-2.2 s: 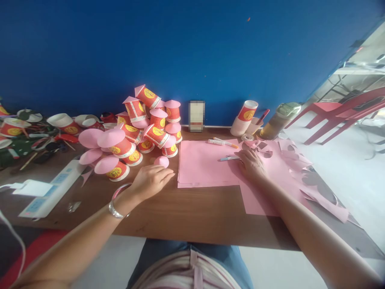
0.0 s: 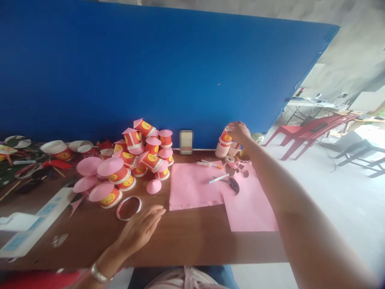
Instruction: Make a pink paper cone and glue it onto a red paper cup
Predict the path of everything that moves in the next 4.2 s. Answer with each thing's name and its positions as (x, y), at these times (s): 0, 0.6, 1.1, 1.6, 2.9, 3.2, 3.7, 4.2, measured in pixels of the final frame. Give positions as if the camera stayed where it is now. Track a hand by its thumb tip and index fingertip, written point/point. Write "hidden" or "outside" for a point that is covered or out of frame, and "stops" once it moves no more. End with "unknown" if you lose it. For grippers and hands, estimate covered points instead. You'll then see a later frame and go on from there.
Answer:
red paper cup with yellow emblem: (227, 135) (193, 174) (182, 178) (182, 180) (180, 178) (182, 179) stops
stack of red paper cups: (223, 147) (223, 147) (219, 145) (214, 144) stops
left hand: (156, 216)/(164, 210) (188, 191)/(182, 169) (188, 185)/(183, 176) (188, 188)/(184, 178) (179, 180)/(182, 172) (182, 182)/(184, 174) stops
right hand: (228, 131)/(227, 126) (196, 169)/(195, 161) unknown

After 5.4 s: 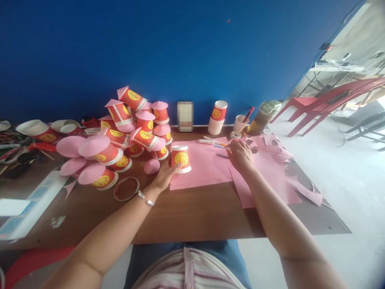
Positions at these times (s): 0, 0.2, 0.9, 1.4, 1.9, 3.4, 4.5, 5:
red paper cup with yellow emblem: (180, 158) (181, 159) (185, 164) (184, 162) (186, 164) (190, 164) stops
white pen with orange end: (215, 142) (215, 142) (215, 142) (215, 142) (215, 142) (215, 129) (211, 165) (200, 177)
clear and orange pen cap: (223, 145) (223, 145) (223, 145) (223, 145) (223, 145) hidden (191, 171) (201, 163)
left hand: (182, 162)/(184, 153) (184, 164)/(185, 155) (189, 169)/(187, 159) (190, 170)/(186, 158) (191, 172)/(187, 159) (184, 167)/(181, 152) (192, 174)/(192, 168) (189, 174)/(186, 182)
right hand: (227, 149)/(226, 149) (228, 148)/(227, 149) (227, 153)/(226, 156) (223, 152)/(223, 152) (221, 153)/(221, 153) (219, 135)/(219, 135) (201, 165)/(198, 168) (191, 180)/(186, 174)

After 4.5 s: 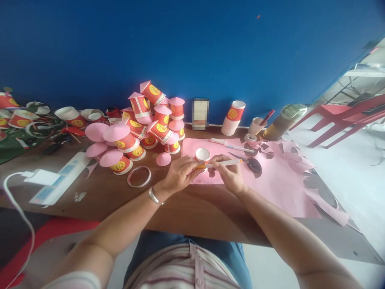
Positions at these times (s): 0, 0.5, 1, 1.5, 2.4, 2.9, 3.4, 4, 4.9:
red paper cup with yellow emblem: (202, 158) (202, 158) (202, 159) (200, 157) (200, 152) (198, 151) stops
white pen with orange end: (224, 163) (212, 174) (234, 148) (217, 164) (222, 162) (224, 168) (221, 176) stops
clear and orange pen cap: (202, 167) (212, 161) (221, 156) (228, 152) stops
left hand: (203, 170)/(204, 164) (201, 170)/(196, 177) (204, 168)/(198, 150) (202, 163)/(204, 153) (201, 151)/(204, 149) (199, 150)/(201, 148) (201, 152)/(202, 151) (201, 152)/(204, 150) (198, 146)/(203, 150)
right hand: (214, 162)/(210, 165) (202, 175)/(198, 168) (227, 148)/(225, 145) (202, 169)/(206, 153) (214, 160)/(214, 157) (212, 165)/(209, 164) (208, 170)/(209, 171) stops

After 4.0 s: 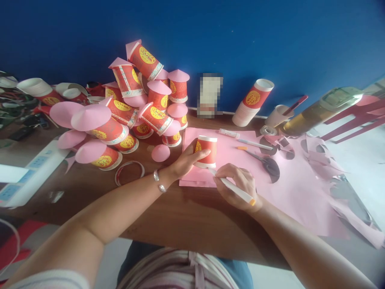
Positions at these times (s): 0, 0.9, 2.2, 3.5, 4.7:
left hand: (210, 150)/(211, 146) (206, 141)/(211, 145) (208, 144)/(212, 147) stops

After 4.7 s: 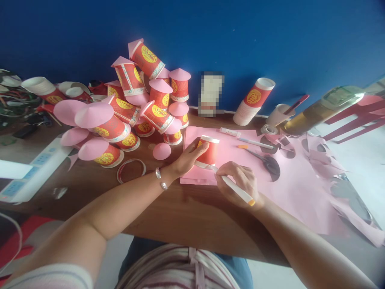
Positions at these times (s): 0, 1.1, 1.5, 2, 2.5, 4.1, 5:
right hand: (218, 174)/(218, 177) (218, 171)/(217, 175) (221, 168)/(220, 172) (223, 167)/(223, 173) (222, 170)/(221, 176) (213, 178)/(211, 178) (218, 173)/(216, 176)

